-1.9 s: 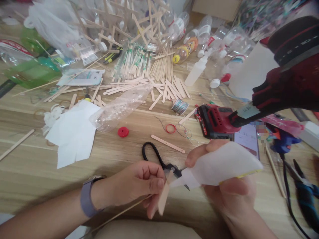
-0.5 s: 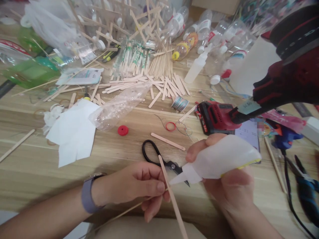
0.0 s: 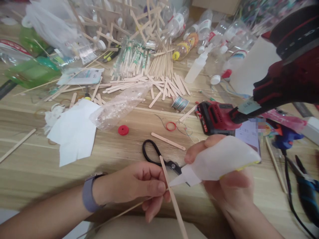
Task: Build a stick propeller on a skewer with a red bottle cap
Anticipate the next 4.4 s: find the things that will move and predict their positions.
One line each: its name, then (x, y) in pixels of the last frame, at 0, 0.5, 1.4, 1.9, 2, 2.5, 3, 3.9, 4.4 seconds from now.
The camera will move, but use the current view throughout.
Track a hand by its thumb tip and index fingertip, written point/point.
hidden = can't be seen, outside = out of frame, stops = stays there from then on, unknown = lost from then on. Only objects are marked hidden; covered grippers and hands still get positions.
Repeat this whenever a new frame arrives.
small white glue bottle with yellow label: (219, 161) (221, 161) (220, 162) (221, 163) (223, 164) (226, 164) stops
left hand: (171, 186)/(166, 199) (171, 186)/(167, 198) (169, 191)/(160, 190) (170, 195)/(161, 191) (170, 194)/(162, 189) (168, 187)/(164, 191) (169, 186)/(164, 197) (170, 192)/(160, 189) (169, 190)/(162, 189)
right hand: (241, 183)/(207, 150) (250, 189)/(208, 148) (249, 185)/(203, 154) (250, 189)/(201, 156) (251, 191)/(202, 159) (253, 188)/(210, 152) (249, 190)/(206, 156) (245, 191)/(209, 148) (249, 187)/(212, 150)

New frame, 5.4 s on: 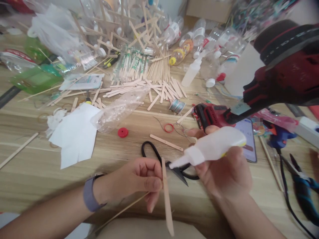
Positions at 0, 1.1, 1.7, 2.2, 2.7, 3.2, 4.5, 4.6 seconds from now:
small white glue bottle with yellow label: (213, 146) (150, 111) stops
bamboo skewer with attached craft stick: (164, 185) (163, 184) (157, 174) (161, 164) (159, 161) (160, 161) (160, 167) (160, 167)
wooden craft stick with holes: (166, 143) (166, 143) (164, 142) (169, 140) (163, 150) (164, 152) (159, 160) (160, 160)
left hand: (167, 184)/(159, 183) (164, 187)/(159, 189) (157, 167)/(152, 175) (158, 158)/(155, 170) (159, 157)/(159, 174) (162, 158)/(161, 173) (160, 163)/(160, 176) (160, 162)/(159, 177)
right hand: (232, 147)/(209, 134) (148, 120)/(148, 110) (170, 142)/(168, 143) (174, 147)/(168, 146) (166, 156)/(163, 167) (167, 159)/(161, 165) (173, 173)/(158, 156) (172, 174)/(158, 157)

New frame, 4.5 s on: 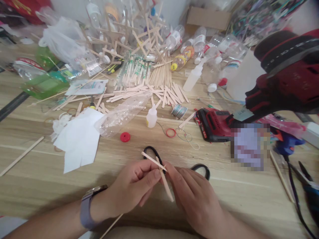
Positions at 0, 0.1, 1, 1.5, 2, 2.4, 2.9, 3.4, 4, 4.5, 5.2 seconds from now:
bamboo skewer with attached craft stick: (162, 174) (162, 174) (162, 173) (163, 174) (163, 176) (163, 178) (159, 173) (161, 176) (165, 179) (161, 171) (153, 164)
wooden craft stick with holes: (161, 167) (162, 166) (162, 168) (162, 168) (162, 170) (164, 171) (164, 168) (163, 170) (165, 179) (158, 169) (146, 166)
black scissors: (151, 149) (151, 149) (151, 149) (151, 149) (151, 149) (151, 149) (151, 149) (151, 149) (151, 149) (151, 149) (174, 172)
left hand: (162, 170)/(162, 183) (162, 168)/(161, 184) (163, 168)/(160, 185) (165, 168)/(161, 182) (164, 171)/(161, 186) (163, 173)/(163, 186) (161, 166)/(162, 177) (162, 170)/(161, 185) (167, 177)/(162, 188) (162, 168)/(158, 180) (152, 162)/(147, 176)
right hand: (175, 180)/(160, 162) (175, 181)/(160, 163) (179, 180)/(161, 167) (176, 182)/(162, 165) (176, 188)/(160, 168) (179, 188)/(160, 168) (171, 182)/(162, 167) (167, 180)/(158, 173) (170, 176)/(165, 176) (168, 164)/(158, 159) (196, 174)/(187, 171)

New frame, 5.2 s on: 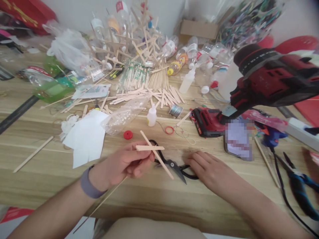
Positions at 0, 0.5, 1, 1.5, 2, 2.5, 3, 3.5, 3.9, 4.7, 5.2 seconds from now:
bamboo skewer with attached craft stick: (155, 153) (136, 132) (139, 133) (148, 142) (156, 152) (162, 158) (165, 161) (168, 161) (167, 161) (164, 158) (166, 165)
wooden craft stick with holes: (151, 148) (132, 131) (135, 132) (144, 140) (158, 154) (163, 162) (166, 167) (167, 165) (166, 162) (163, 156) (163, 163)
black scissors: (174, 166) (192, 156) (185, 144) (193, 131) (186, 157) (176, 166) (177, 168) (177, 168) (174, 166) (188, 143) (186, 144)
left hand: (154, 150)/(150, 164) (137, 130)/(147, 133) (140, 133)/(155, 130) (148, 139)/(163, 146) (158, 151)/(155, 163) (164, 155)/(160, 170) (166, 159)/(165, 173) (169, 158)/(163, 172) (171, 158)/(164, 170) (168, 156)/(165, 166) (169, 162)/(166, 174)
right hand: (193, 166)/(186, 165) (214, 176)/(210, 182) (204, 162)/(192, 158) (192, 146)/(194, 151) (177, 163)/(174, 144) (177, 174)/(167, 166) (175, 176)/(169, 170) (175, 170)/(166, 166) (175, 168)/(169, 167) (192, 149)/(186, 138) (172, 158)/(169, 165)

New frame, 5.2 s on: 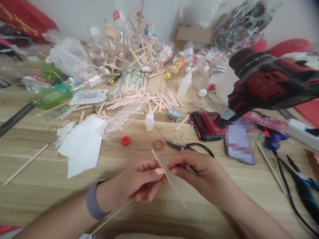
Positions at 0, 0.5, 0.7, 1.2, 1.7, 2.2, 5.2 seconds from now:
bamboo skewer with attached craft stick: (164, 173) (163, 174) (164, 173) (162, 167) (177, 149) (163, 158) (159, 164)
wooden craft stick with holes: (162, 171) (164, 174) (164, 171) (165, 165) (177, 146) (157, 168) (158, 166)
left hand: (168, 170)/(165, 182) (168, 173)/(164, 186) (168, 173)/(165, 185) (167, 164)/(163, 176) (152, 149)/(155, 151) (159, 161)/(160, 162) (156, 165)/(157, 168)
right hand: (171, 166)/(167, 173) (163, 171)/(165, 178) (164, 169)/(165, 177) (164, 172)/(163, 171) (177, 146)/(182, 132) (162, 165)/(167, 155) (162, 167)/(159, 168)

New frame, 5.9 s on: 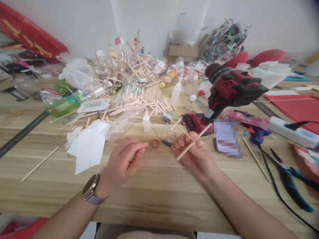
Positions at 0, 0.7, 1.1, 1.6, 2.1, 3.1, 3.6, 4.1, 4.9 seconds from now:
bamboo skewer with attached craft stick: (193, 141) (162, 172) (159, 178) (157, 166) (155, 171) (155, 171) (155, 172) (156, 170) (155, 164)
wooden craft stick with holes: (194, 141) (159, 169) (156, 183) (155, 173) (152, 167) (151, 169) (151, 171) (151, 170) (153, 161)
left hand: (140, 149)/(148, 146) (137, 194)/(144, 203) (162, 176)/(156, 190) (158, 164)/(156, 182) (155, 164)/(156, 184) (157, 166)/(155, 184) (159, 165)/(156, 188) (157, 165)/(156, 186) (154, 160)/(157, 175)
right hand: (188, 141)/(186, 145) (164, 170)/(162, 177) (161, 179)/(156, 166) (164, 167)/(156, 157) (158, 171)/(159, 176) (158, 173)/(161, 178) (158, 175)/(161, 179) (158, 173)/(161, 178) (161, 165)/(157, 163)

